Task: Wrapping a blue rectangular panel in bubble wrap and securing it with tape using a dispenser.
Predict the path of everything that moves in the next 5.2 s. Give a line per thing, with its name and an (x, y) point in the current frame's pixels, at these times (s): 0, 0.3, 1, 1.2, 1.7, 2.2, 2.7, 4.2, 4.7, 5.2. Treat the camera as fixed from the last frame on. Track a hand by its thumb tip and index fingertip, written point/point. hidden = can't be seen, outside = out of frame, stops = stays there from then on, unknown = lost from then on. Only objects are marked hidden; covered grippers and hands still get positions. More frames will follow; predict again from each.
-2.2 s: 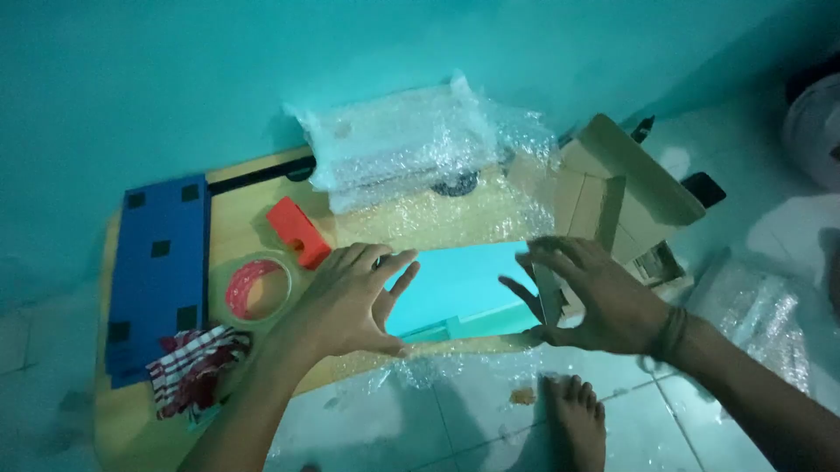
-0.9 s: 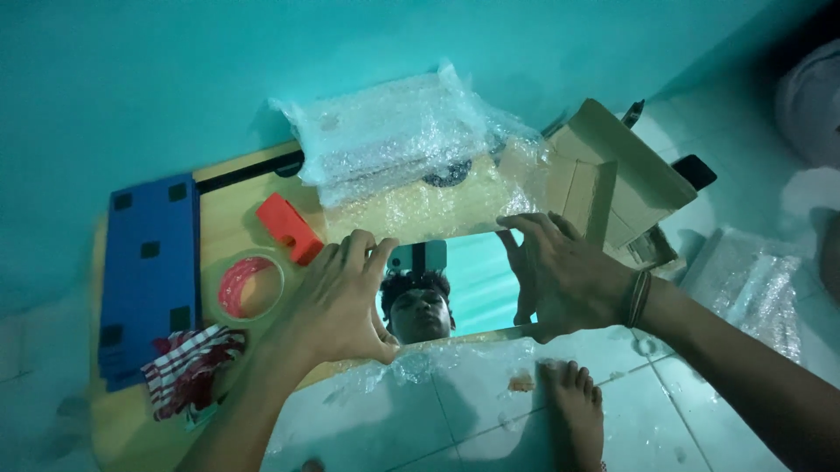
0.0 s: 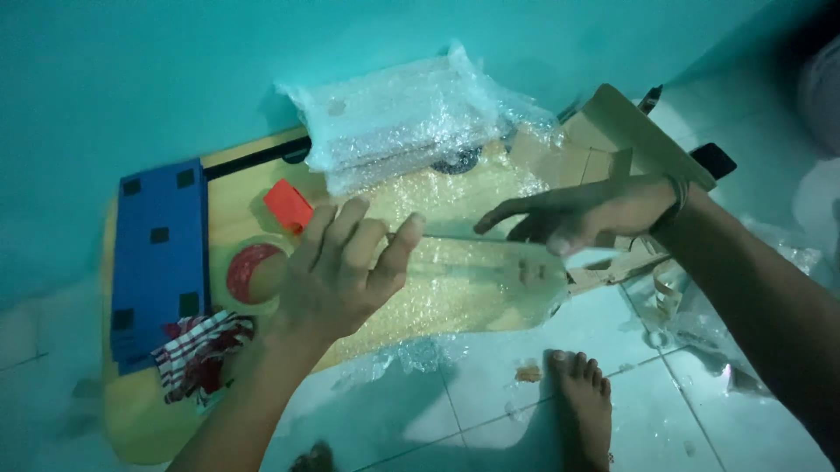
blue-backed rectangular mirror panel: (470, 244) (461, 248) (453, 275) (456, 269) (455, 268) (454, 267) (453, 267) (451, 267) (447, 260) (449, 268)
left hand: (387, 241)/(425, 215) (382, 242)/(397, 217) (410, 348)/(406, 234) (420, 336)/(412, 228) (418, 329)/(414, 228) (409, 323)/(406, 230) (410, 323)/(405, 224) (396, 336)/(394, 233) (400, 331)/(388, 246) (394, 353)/(381, 272)
right hand: (546, 191)/(477, 186) (559, 264)/(497, 191) (510, 330)/(473, 209) (511, 320)/(477, 213) (507, 321)/(475, 223) (504, 322)/(474, 218) (523, 329)/(484, 212) (554, 312)/(496, 194) (498, 297)/(474, 222) (512, 317)/(487, 223)

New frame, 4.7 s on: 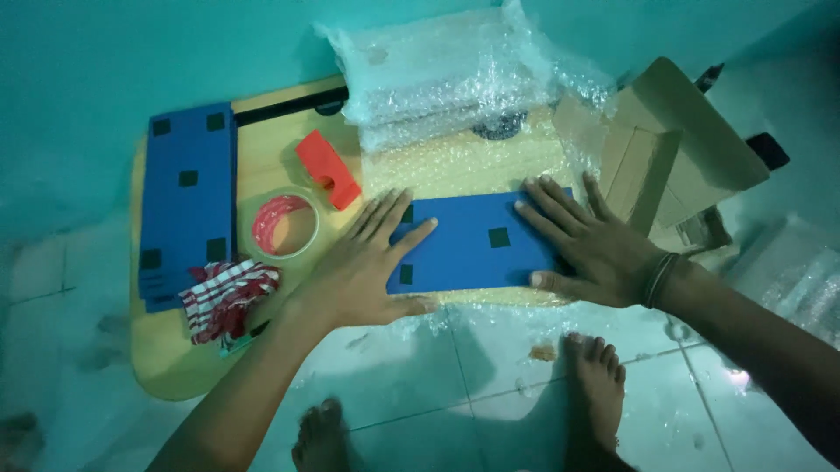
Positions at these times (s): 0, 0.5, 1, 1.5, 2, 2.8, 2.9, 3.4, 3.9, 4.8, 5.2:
red and white checked cloth: (227, 300) (227, 300) (265, 277) (242, 311) (458, 218) (553, 352) (565, 301) (559, 325) (433, 308) (318, 345) (166, 299)
left hand: (433, 305)/(430, 219) (426, 326)/(420, 244) (291, 296)/(278, 294) (218, 351)/(223, 306) (449, 236)/(462, 216) (517, 331)/(557, 335) (527, 295)/(571, 289) (532, 303)/(570, 297) (388, 328)/(430, 329) (301, 355)/(322, 353) (156, 308)/(159, 308)
right hand: (537, 283)/(520, 204) (547, 305)/(533, 206) (570, 298)/(560, 191) (576, 304)/(563, 198) (571, 303)/(566, 198) (566, 295)/(570, 198) (570, 296)/(571, 199) (572, 300)/(573, 198) (578, 304)/(567, 197) (579, 308)/(567, 201) (584, 328)/(566, 213)

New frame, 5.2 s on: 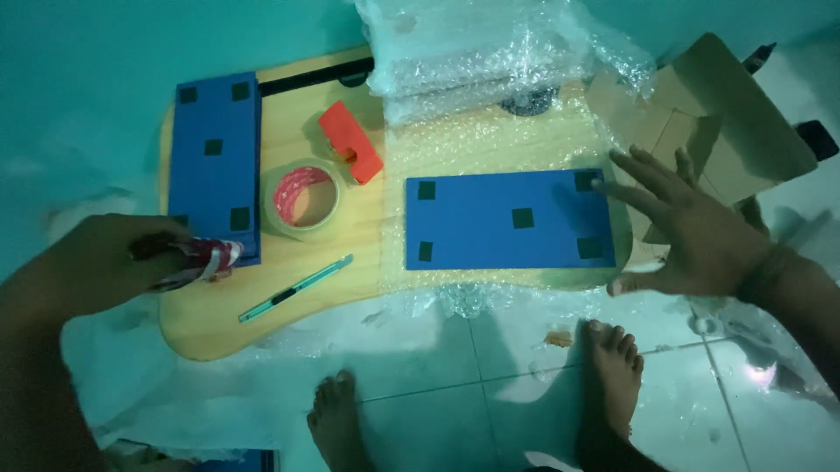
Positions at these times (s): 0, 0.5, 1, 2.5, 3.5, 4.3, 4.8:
red and white checked cloth: (194, 258) (227, 240) (210, 250) stops
left hand: (185, 266)/(188, 267) (238, 245)/(237, 245) (417, 306)/(411, 308) (408, 299)/(402, 315) (412, 306)/(409, 318) stops
right hand: (612, 302)/(601, 181) (520, 326)/(516, 290) (433, 311)/(432, 289) (431, 305)/(430, 292) (429, 313)/(434, 293) (430, 309)/(436, 283) (432, 312)/(431, 297)

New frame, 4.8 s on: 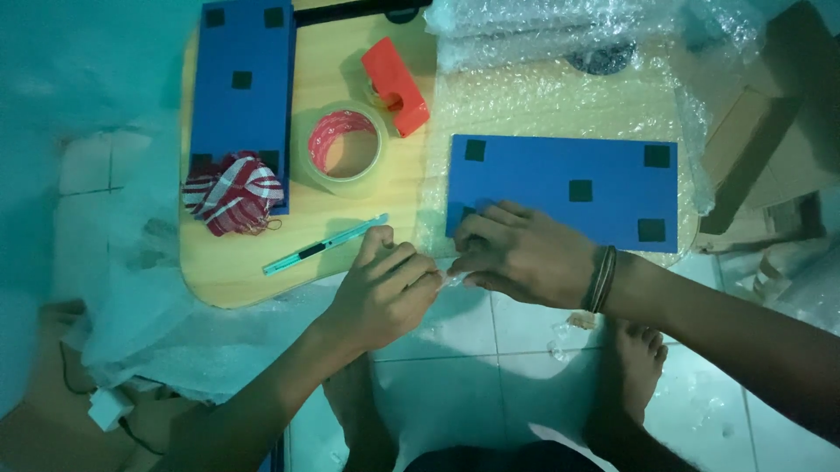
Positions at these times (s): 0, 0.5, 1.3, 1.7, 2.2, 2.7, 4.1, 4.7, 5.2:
left hand: (443, 273)/(434, 281) (442, 274)/(435, 277) (446, 263)/(437, 276) (441, 217)/(439, 216) (482, 211)/(480, 207) (537, 250)/(531, 233) (469, 254)/(477, 245) (421, 200)/(424, 194) (329, 99)/(394, 61)
right hand: (462, 281)/(461, 265) (459, 275)/(461, 263) (481, 293)/(484, 251) (602, 259)/(599, 235) (623, 219)/(614, 203) (640, 270)/(602, 203) (632, 230)/(636, 201) (592, 241)/(594, 220) (583, 238)/(587, 212)

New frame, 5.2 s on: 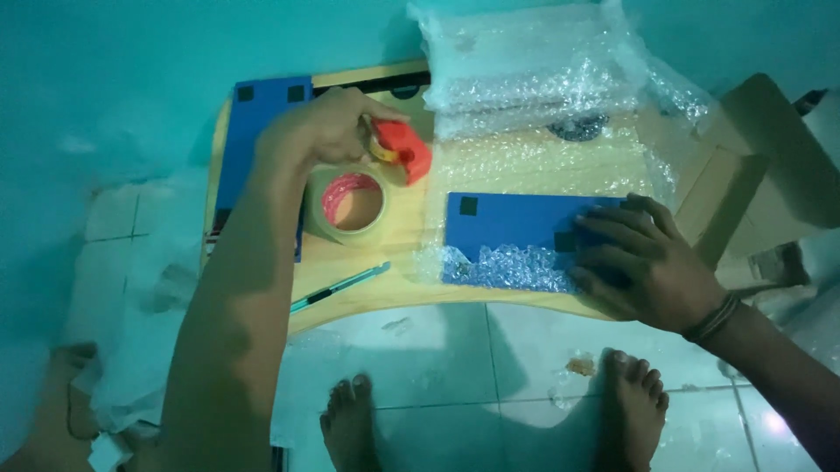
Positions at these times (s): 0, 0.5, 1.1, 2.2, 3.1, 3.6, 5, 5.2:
red tape dispenser: (400, 148) (376, 109) (354, 145) (361, 136) stops
clear bubble wrap sheet: (545, 176) (551, 178) (563, 188) (579, 185) (564, 175) (565, 175) (551, 164) (551, 164)
left hand: (344, 155)/(403, 122) (355, 137)/(367, 81) (332, 162)/(334, 116) (442, 161)/(450, 151) (418, 152)/(437, 130) (434, 154)/(439, 140) (366, 334)/(370, 323) (355, 306)/(356, 303)
right hand: (579, 281)/(582, 257) (578, 279)/(575, 247) (485, 137)/(445, 125) (464, 127)/(451, 118) (459, 132)/(457, 125) (455, 137)/(455, 126) (483, 150)/(471, 131) (494, 151)/(489, 136)

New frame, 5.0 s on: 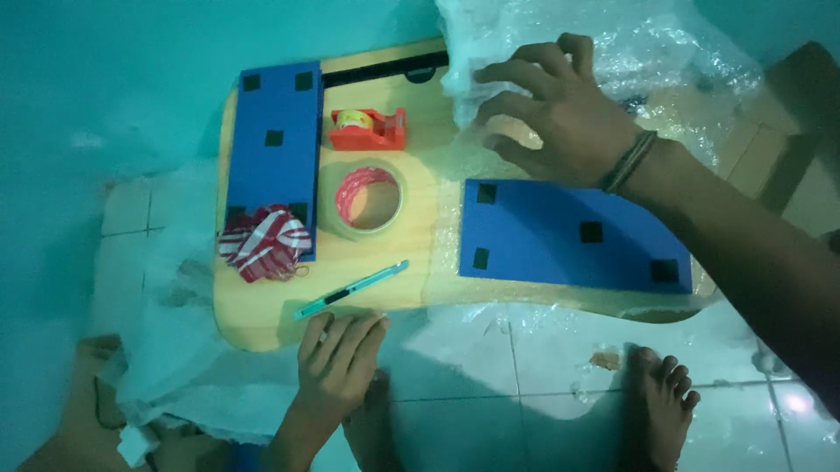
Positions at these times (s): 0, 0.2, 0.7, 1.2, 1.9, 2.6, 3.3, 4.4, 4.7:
red tape dispenser: (367, 130) (367, 130) (367, 130) (367, 130) (381, 98) (459, 168) (460, 185) (467, 190) (472, 192)
left hand: (378, 331)/(381, 320) (366, 303)/(367, 300) (425, 344)/(391, 301) (330, 163)/(324, 66) (349, 130)/(365, 77) (419, 193)/(462, 133) (401, 215)/(454, 138) (417, 217)/(448, 191) (413, 217)/(452, 195)
right hand: (500, 138)/(489, 118) (512, 139)/(507, 123) (616, 94)/(598, 81) outside/(804, 11) (647, 114)/(632, 84) (489, 196)/(501, 182) (551, 180)/(569, 208) (542, 215)/(564, 221) (534, 212)/(575, 229)

